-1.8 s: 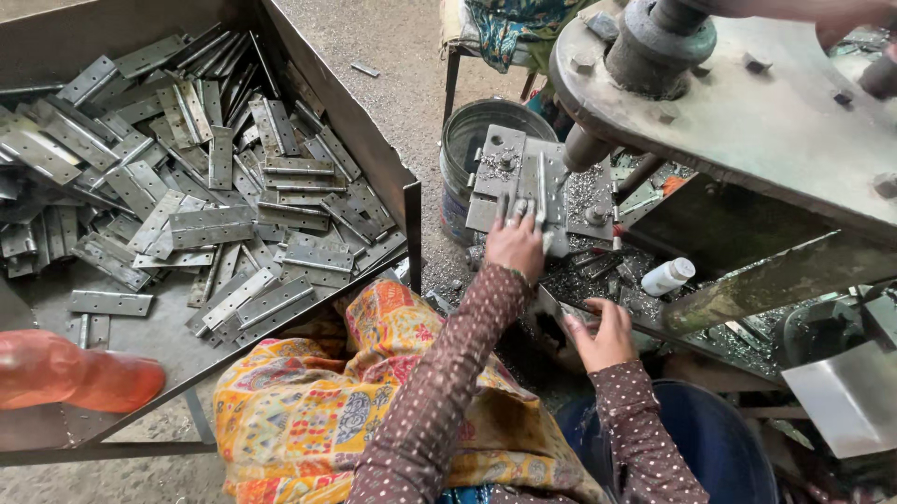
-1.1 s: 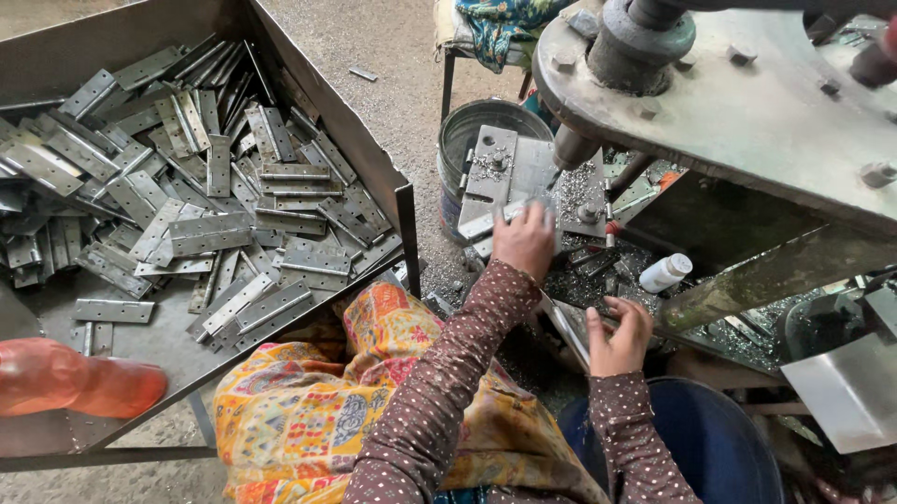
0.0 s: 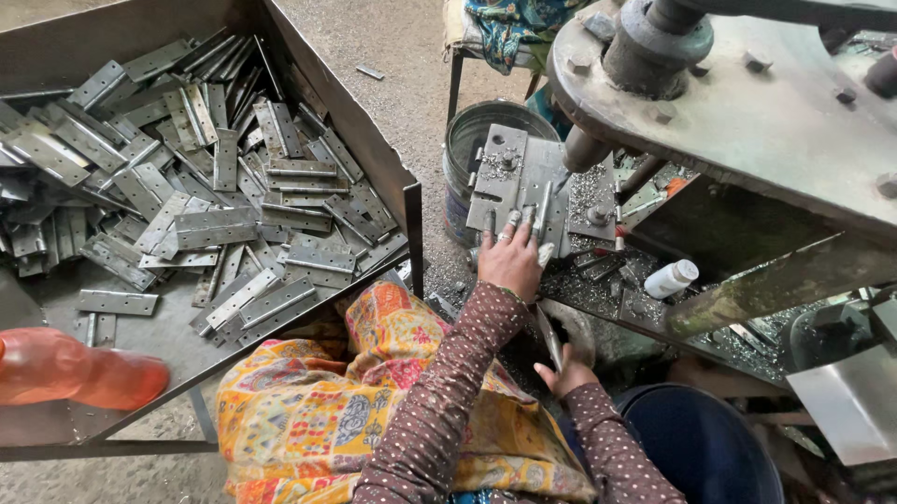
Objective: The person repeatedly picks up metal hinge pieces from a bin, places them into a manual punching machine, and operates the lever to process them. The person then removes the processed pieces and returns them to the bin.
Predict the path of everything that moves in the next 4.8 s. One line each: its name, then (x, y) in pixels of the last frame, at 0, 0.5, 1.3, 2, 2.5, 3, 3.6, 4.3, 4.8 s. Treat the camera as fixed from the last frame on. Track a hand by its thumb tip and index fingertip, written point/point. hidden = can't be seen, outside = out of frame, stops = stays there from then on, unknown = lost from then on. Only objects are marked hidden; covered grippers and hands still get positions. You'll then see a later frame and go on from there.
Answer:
steel hinge: (544, 217) (545, 196) (545, 189) (555, 157) stops
steel hinge: (242, 298) (242, 298) (242, 298) (242, 298) (242, 298) (236, 290) (272, 298) (277, 278) (389, 249)
metal machine lever handle: (549, 340) (551, 342) (551, 344) (565, 340) (593, 315) (586, 315) (573, 324) (581, 322) (569, 329)
left hand: (533, 255)/(531, 236) (530, 229)/(528, 213) (538, 241)/(535, 228) (525, 236)/(529, 219) (235, 301)/(227, 282) (216, 302)/(213, 297) (277, 314)/(251, 298) (259, 308)/(258, 299) (381, 261)/(363, 253)
right hand: (540, 365)/(567, 347) (541, 362)/(560, 357) (543, 370)/(564, 346) (547, 365)/(573, 343) (576, 342)/(600, 323) (568, 339)/(585, 328) (560, 345)/(580, 332) (566, 345)/(588, 334) (556, 350)/(580, 335)

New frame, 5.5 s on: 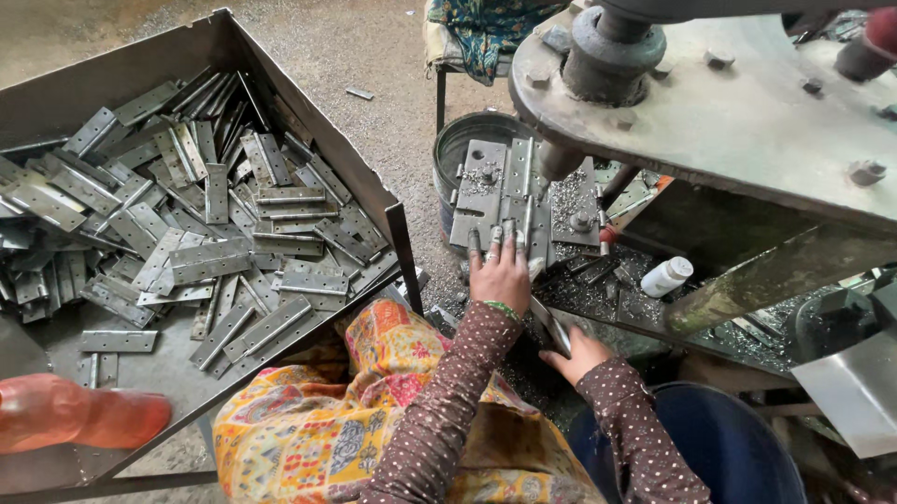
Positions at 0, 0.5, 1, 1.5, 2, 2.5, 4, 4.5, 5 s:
steel hinge: (526, 228) (527, 215) (519, 206) (519, 206) (519, 206) (527, 186) (524, 187) (521, 174) (519, 180)
metal machine lever handle: (554, 328) (552, 333) (557, 339) (553, 340) (557, 318) (555, 335) (551, 347) (561, 332) (558, 320)
left hand: (517, 264)/(514, 242) (525, 247)/(517, 233) (488, 362)/(484, 306) (459, 355)/(444, 307) (509, 299)/(502, 258) (526, 229)/(524, 217) (524, 234)/(523, 221) (518, 216)/(520, 204) (517, 230)/(520, 214)
right hand: (543, 357)/(573, 339) (547, 358)/(571, 339) (549, 365)/(573, 354) (546, 364)/(570, 355) (546, 342)/(576, 334) (550, 360)/(582, 337) (547, 367)/(572, 346) (553, 359)/(579, 345) (562, 335)/(581, 326)

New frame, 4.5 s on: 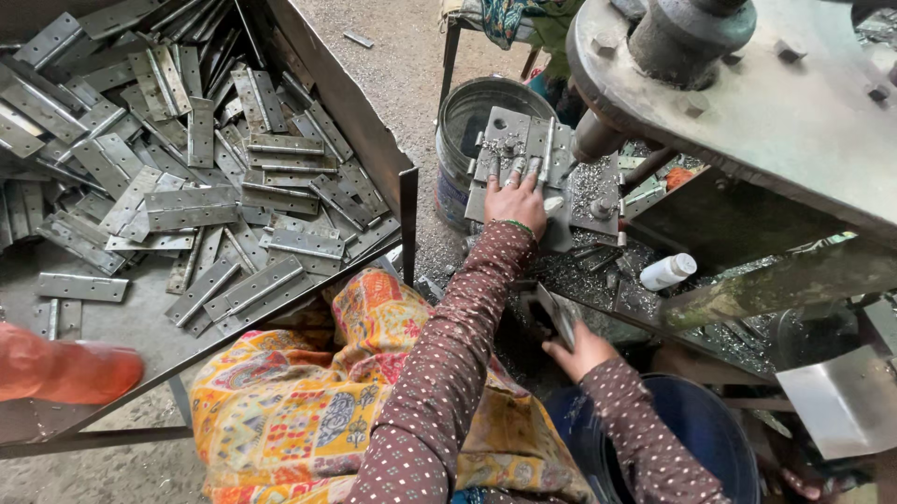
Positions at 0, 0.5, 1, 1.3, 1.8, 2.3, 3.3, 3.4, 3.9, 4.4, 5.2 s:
steel hinge: (547, 154) (545, 160) (562, 238) (558, 207) (520, 193) (546, 201) (541, 193) (546, 193) (551, 161) (551, 153) (551, 141)
steel hinge: (256, 291) (256, 291) (256, 291) (256, 291) (256, 291) (256, 291) (256, 291) (256, 291) (256, 291) (256, 291) (277, 274)
metal machine lever handle: (559, 321) (561, 310) (579, 336) (574, 334) (579, 332) (551, 323) (547, 332) (557, 327) (551, 325) (549, 335) (584, 303)
left hand: (537, 199)/(538, 186) (536, 214)/(538, 197) (547, 265)/(547, 247) (580, 223)/(569, 215) (514, 214)/(494, 188) (539, 243)/(532, 216) (532, 243)/(527, 219) (535, 240)/(533, 213) (542, 225)/(541, 203) (535, 203)/(533, 187) (264, 274)/(261, 260)
right hand: (549, 347)/(575, 335) (565, 326)/(583, 318) (598, 311)/(612, 303) (596, 313)/(611, 305) (592, 315)/(606, 306) (548, 342)/(580, 320) (538, 359)/(563, 339) (547, 352)/(575, 333) (540, 352)/(567, 332) (539, 354)/(560, 341) (570, 327)/(592, 320)

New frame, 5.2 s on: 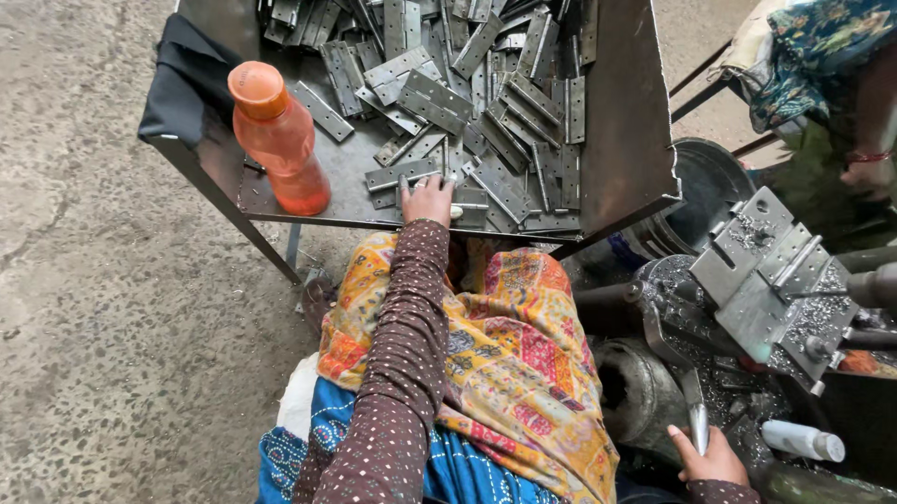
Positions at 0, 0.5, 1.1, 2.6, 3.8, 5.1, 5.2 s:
steel hinge: (460, 206) (444, 199) (777, 282) (777, 309) (776, 288) (759, 359) (763, 376)
metal machine lever handle: (698, 420) (690, 419) (670, 421) (639, 407) (631, 414) (708, 444) (697, 444)
left hand: (446, 197)/(450, 184) (451, 189)/(451, 190) (743, 286)/(751, 266) (730, 335)/(743, 314) (740, 325)/(745, 305) (734, 384)/(749, 369) (754, 385)/(765, 375)
right hand: (671, 432)/(691, 439) (663, 424)/(680, 431) (648, 431)/(672, 435) (611, 422)/(628, 427) (612, 428)/(640, 430) (739, 439)/(765, 442) (735, 439)/(765, 446)

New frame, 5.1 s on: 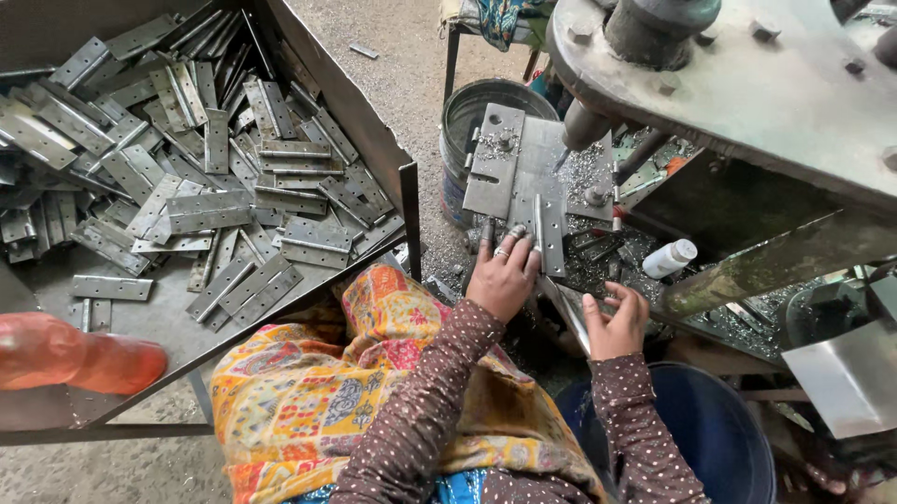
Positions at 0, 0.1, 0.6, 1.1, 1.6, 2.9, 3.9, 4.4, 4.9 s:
steel hinge: (548, 235) (556, 246) (517, 203) (533, 200) (537, 190) (537, 170) (536, 140) stops
steel hinge: (259, 291) (259, 291) (259, 291) (259, 291) (259, 291) (259, 291) (259, 291) (240, 313) (263, 272)
metal machine lever handle: (575, 321) (570, 326) (571, 325) (564, 322) (549, 320) (549, 326) (589, 311) (582, 306) (574, 301)
left hand: (535, 269)/(535, 251) (542, 261)/(542, 248) (522, 206)/(510, 180) (535, 228)/(523, 208) (535, 235)/(527, 208) (540, 227)/(531, 203) (316, 254)/(310, 241) (271, 275)/(273, 274) (293, 268)/(294, 262)
right hand: (586, 300)/(609, 287) (586, 303)/(611, 290) (580, 310)/(597, 297) (571, 311)/(587, 299) (538, 346)/(567, 325) (541, 352)/(563, 341) (576, 328)/(603, 324) (521, 286)/(545, 279) (537, 303)/(559, 291)

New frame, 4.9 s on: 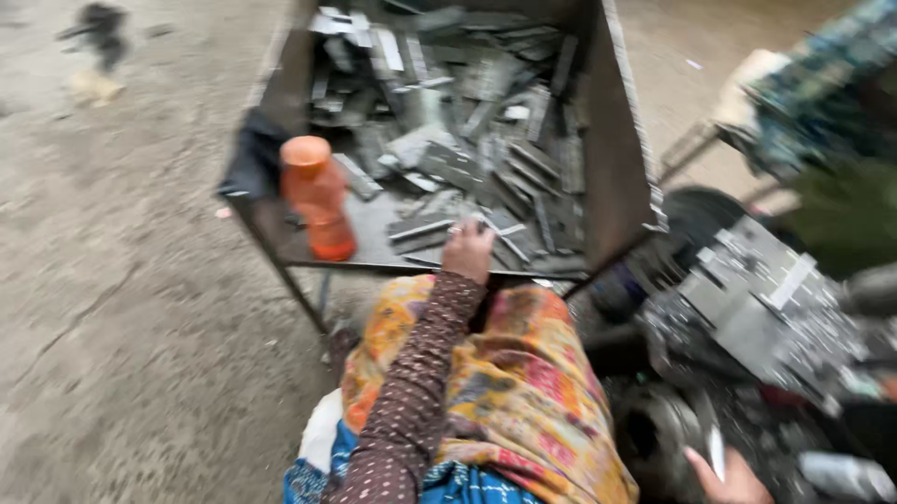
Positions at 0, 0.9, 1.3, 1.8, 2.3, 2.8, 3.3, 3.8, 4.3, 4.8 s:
steel hinge: (476, 232) (774, 322) (783, 311) (774, 303) (795, 295) (799, 288) (802, 280) (790, 377) (750, 282) (775, 329)
metal machine lever handle: (713, 444) (692, 423) (656, 432) (649, 438) (688, 433) (679, 433) (670, 435) (707, 446) (712, 450) (705, 447)
left hand: (485, 241)/(488, 237) (714, 352)/(725, 328) (718, 341)/(724, 320) (724, 322)/(723, 313) (737, 333)/(738, 320) (738, 323)/(740, 308) (742, 311)/(745, 297) (725, 385)/(739, 367) (745, 316)/(729, 283) (717, 364)/(726, 335)
right hand: (672, 418)/(698, 422) (669, 432)/(704, 439) (632, 446)/(659, 452) (631, 453)/(669, 452) (659, 446)/(693, 455) (652, 455)/(684, 467) (648, 447)/(673, 461) (748, 439)/(772, 446) (742, 442)/(763, 444) (725, 442)/(744, 444)

